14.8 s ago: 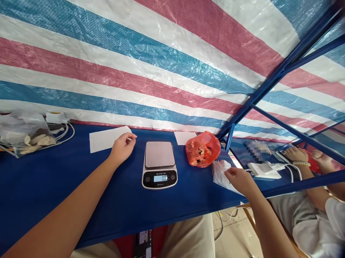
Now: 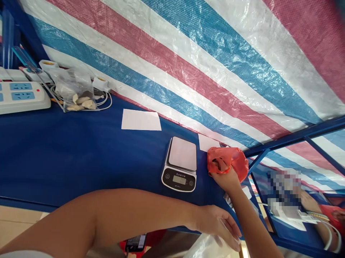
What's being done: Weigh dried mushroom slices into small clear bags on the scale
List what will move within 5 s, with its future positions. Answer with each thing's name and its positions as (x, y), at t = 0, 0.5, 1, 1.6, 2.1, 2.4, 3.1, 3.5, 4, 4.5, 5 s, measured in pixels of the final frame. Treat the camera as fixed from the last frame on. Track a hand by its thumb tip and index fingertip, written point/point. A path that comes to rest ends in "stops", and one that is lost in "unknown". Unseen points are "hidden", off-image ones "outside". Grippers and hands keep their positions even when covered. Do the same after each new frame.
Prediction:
small clear plastic bag: (208, 247) (209, 245) (209, 245) (211, 244) (210, 245) (211, 245) (208, 246) (206, 224) (185, 171) (177, 169) (172, 173)
handful of dried mushroom slices: hidden hidden hidden (233, 160) (235, 159) (237, 160) (241, 158) (245, 155) (221, 125) (195, 134) (182, 137)
left hand: outside/(237, 238) outside/(238, 236) outside/(238, 236) outside/(238, 236) outside/(238, 235) outside/(238, 234) outside/(237, 230) (242, 248)/(238, 207) (219, 170)/(214, 151) (201, 161)/(200, 148) (191, 158)/(195, 150)
right hand: (212, 167)/(212, 167) (221, 160)/(224, 164) (224, 159)/(225, 161) (236, 154)/(234, 160) (235, 153)/(236, 158) (237, 154)/(238, 158) unknown

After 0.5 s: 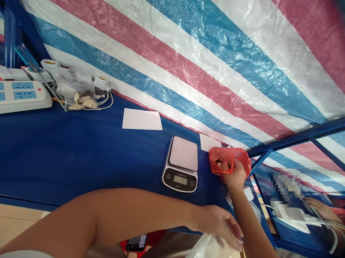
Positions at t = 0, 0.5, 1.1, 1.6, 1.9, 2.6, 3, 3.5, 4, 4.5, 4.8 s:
small clear plastic bag: (210, 247) (210, 246) (211, 245) (211, 246) (212, 246) (209, 247) (207, 225) (186, 171) (177, 169) (173, 173) (175, 173)
handful of dried mushroom slices: hidden hidden (235, 160) (237, 160) (239, 160) (243, 158) (248, 156) (223, 125) (196, 134) (183, 137) (184, 136)
left hand: outside/(239, 238) outside/(240, 238) outside/(240, 237) outside/(239, 236) outside/(239, 236) outside/(238, 231) (244, 251)/(240, 209) (221, 171)/(215, 151) (202, 161)/(202, 148) (192, 158)/(196, 150) (197, 159)/(197, 148)
right hand: (223, 160)/(225, 164) (226, 159)/(226, 161) (238, 154)/(235, 160) (237, 153)/(237, 158) (239, 154)/(240, 158) unknown

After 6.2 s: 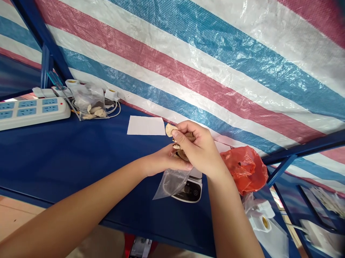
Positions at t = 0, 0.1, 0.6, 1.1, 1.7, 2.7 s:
small clear plastic bag: (172, 181) (173, 181) (174, 178) (175, 174) (176, 165) (172, 168)
handful of dried mushroom slices: (180, 143) (180, 143) (181, 144) (182, 145) (177, 143) (174, 146)
left hand: (195, 169)/(192, 160) (196, 168)/(192, 158) (195, 164)/(193, 156) (196, 161)/(196, 143) (191, 147)/(188, 138) (189, 146)/(187, 140)
right hand: (172, 131)/(175, 138) (172, 130)/(175, 137) (174, 130)/(177, 135) (179, 129)/(180, 134) (198, 119)/(203, 130) (208, 169)/(210, 176)

